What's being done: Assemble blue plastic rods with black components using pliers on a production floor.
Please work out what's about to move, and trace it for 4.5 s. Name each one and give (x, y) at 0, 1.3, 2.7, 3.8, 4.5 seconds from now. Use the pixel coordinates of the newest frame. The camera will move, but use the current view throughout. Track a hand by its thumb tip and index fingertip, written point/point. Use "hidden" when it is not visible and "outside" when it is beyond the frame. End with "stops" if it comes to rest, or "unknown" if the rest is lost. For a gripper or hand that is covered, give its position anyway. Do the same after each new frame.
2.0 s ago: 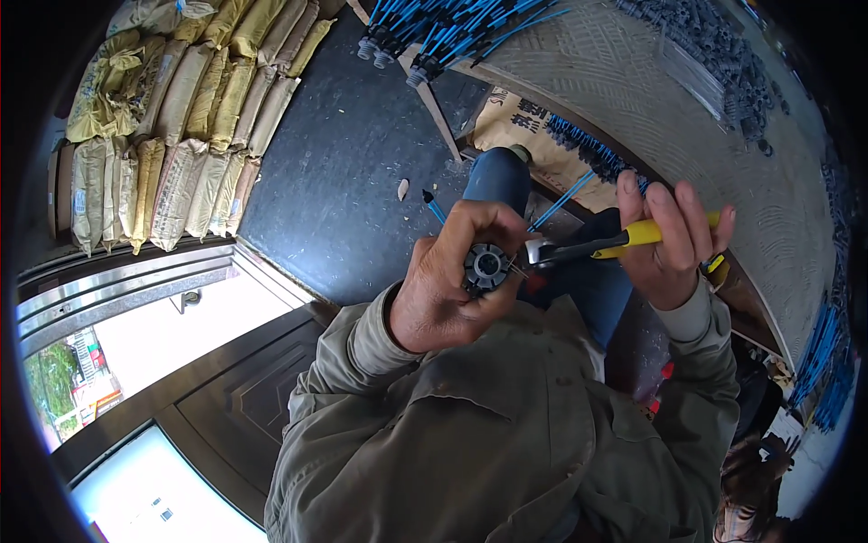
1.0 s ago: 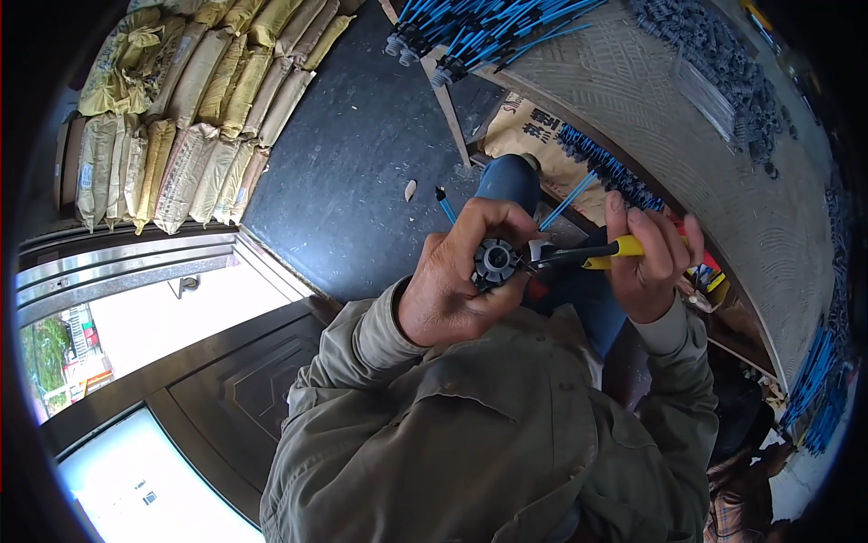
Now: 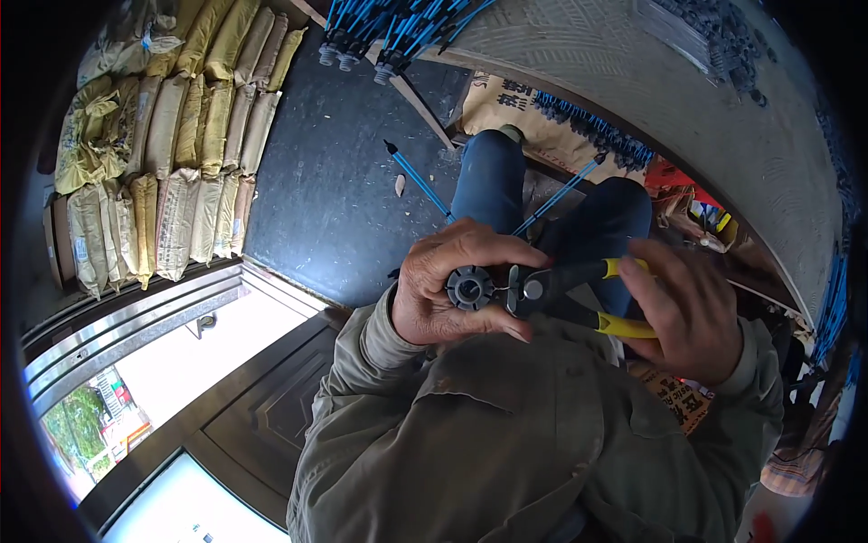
yellow-handled pliers: (580, 293) (593, 283) (561, 207) (560, 251) (576, 312)
blue rod assembly with hub: (472, 284) (503, 283) (481, 280) (451, 266) (476, 285)
left hand: (527, 347)/(540, 258) (547, 344)/(551, 261) (547, 308)/(453, 200) (497, 272)/(480, 240) (514, 354)/(527, 262)
right hand: (633, 301)/(653, 247) (636, 293)/(632, 267) (506, 263)/(509, 250) (605, 244)/(631, 224) (617, 347)/(605, 274)

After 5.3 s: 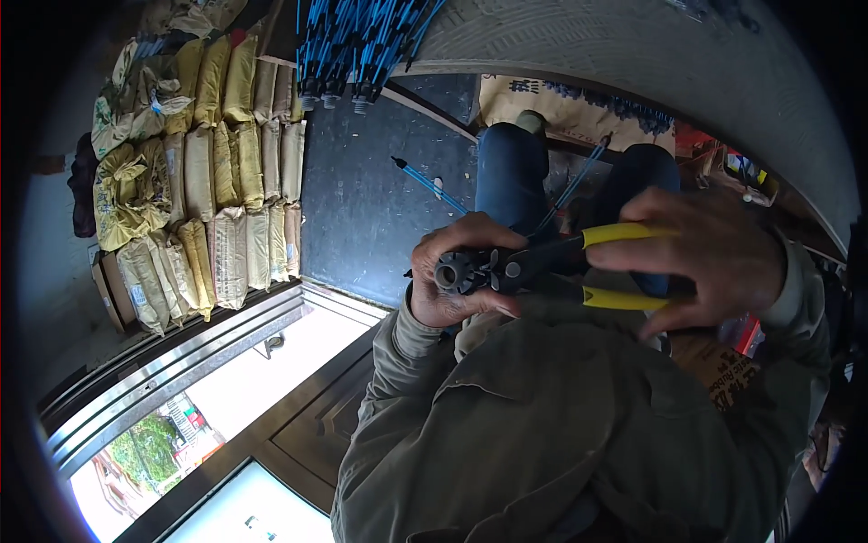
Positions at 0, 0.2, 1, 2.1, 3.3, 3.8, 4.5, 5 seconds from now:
yellow-handled pliers: (570, 266) (567, 247) (552, 223) (517, 273) (547, 252) (559, 246) (567, 266) (547, 228)
blue rod assembly with hub: (464, 270) (468, 273) (458, 244) (433, 269) (456, 277) (460, 272) (455, 278) (442, 242)
left hand: (517, 331)/(511, 242) (529, 322)/(507, 240) (527, 280)/(495, 218) (467, 321)/(458, 236) (475, 329)/(467, 222) (485, 332)/(473, 220) (473, 334)/(477, 242) (461, 283)/(451, 182)
right hand: (640, 322)/(606, 266) (628, 250)/(614, 213) (605, 233)/(616, 205) (548, 282)/(542, 256) (610, 229)/(593, 195) (615, 240)/(621, 214) (626, 300)/(628, 242) (606, 268)/(604, 216)

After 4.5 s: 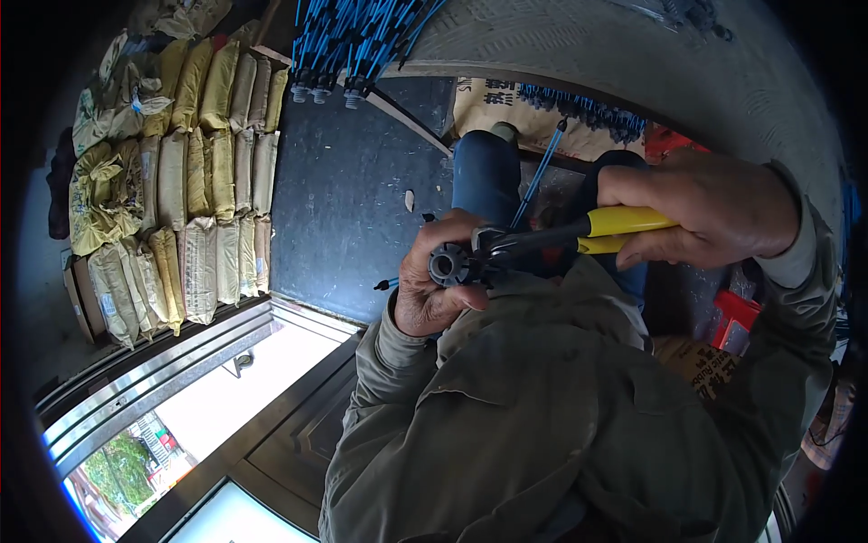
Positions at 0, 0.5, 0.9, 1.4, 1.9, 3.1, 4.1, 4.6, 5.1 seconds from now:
yellow-handled pliers: (576, 233) (551, 214) (659, 57) (668, 68) stops
blue rod assembly with hub: (454, 263) (440, 229) (384, 262) (471, 277) (512, 262) (462, 183) (460, 236) (448, 183) (451, 184)
left hand: (475, 319)/(473, 230) (463, 265)/(446, 174) (237, 278)/(253, 224) (349, 214)/(382, 185) (364, 226)/(409, 193) (441, 176)/(457, 162) (445, 237)/(453, 222) (435, 178)/(435, 171) (420, 177)/(421, 177)
right hand: (625, 275)/(622, 222) (597, 254)/(594, 206) (657, 88)/(667, 42) (489, 269)/(471, 258) (511, 312)/(497, 250) (484, 171)/(471, 114) (487, 255)/(508, 151) (506, 243)/(506, 222) (555, 237)/(554, 222)

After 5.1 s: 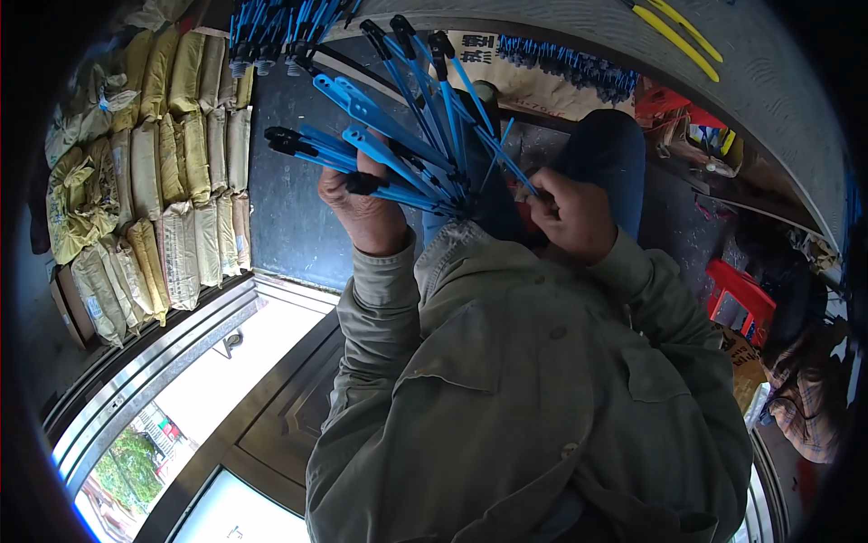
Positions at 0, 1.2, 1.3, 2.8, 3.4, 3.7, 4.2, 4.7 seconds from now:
blue rod assembly with hub: (411, 147) (385, 177) (385, 180) (471, 252) (459, 271) (456, 266) (446, 222) (443, 255)
left hand: (372, 142)/(375, 141) (351, 176)/(350, 164) (350, 179)/(350, 166) (463, 241)/(460, 228) (448, 248)/(449, 237) (443, 252)/(442, 237) (415, 198)/(433, 200) (420, 223)/(432, 228)
right hand: (534, 201)/(532, 185) (493, 179)/(502, 144) (490, 183)/(496, 148) (475, 250)/(481, 227) (464, 281)/(474, 254) (471, 267)/(475, 244) (454, 223)/(461, 204) (457, 277)/(456, 246)

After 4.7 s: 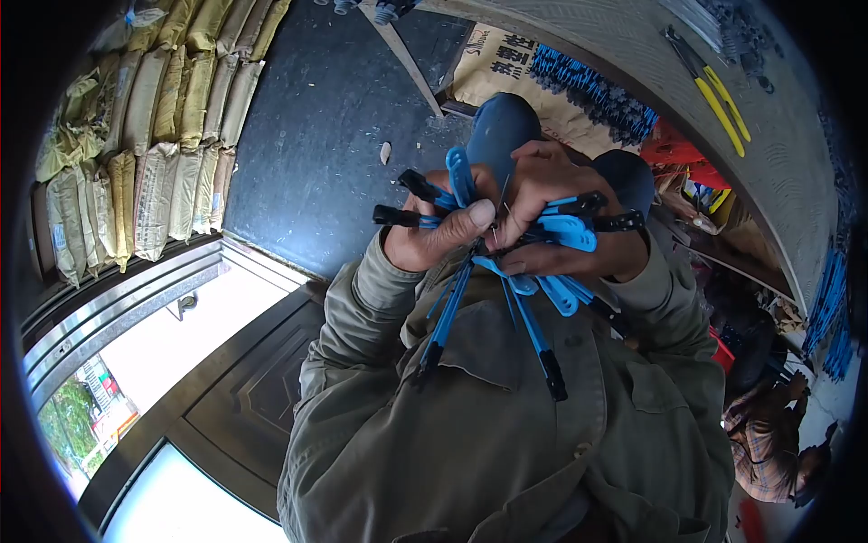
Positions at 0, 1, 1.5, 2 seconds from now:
blue rod assembly with hub: (502, 248) (511, 182) (495, 196) (551, 203)
left hand: (491, 212)/(488, 220) (477, 195)/(485, 169) (460, 191)/(481, 177) (538, 223)/(555, 190)
right hand: (511, 273)/(520, 243) (562, 175)/(550, 118) (721, 11)/(732, 20) (651, 55)/(648, 8)

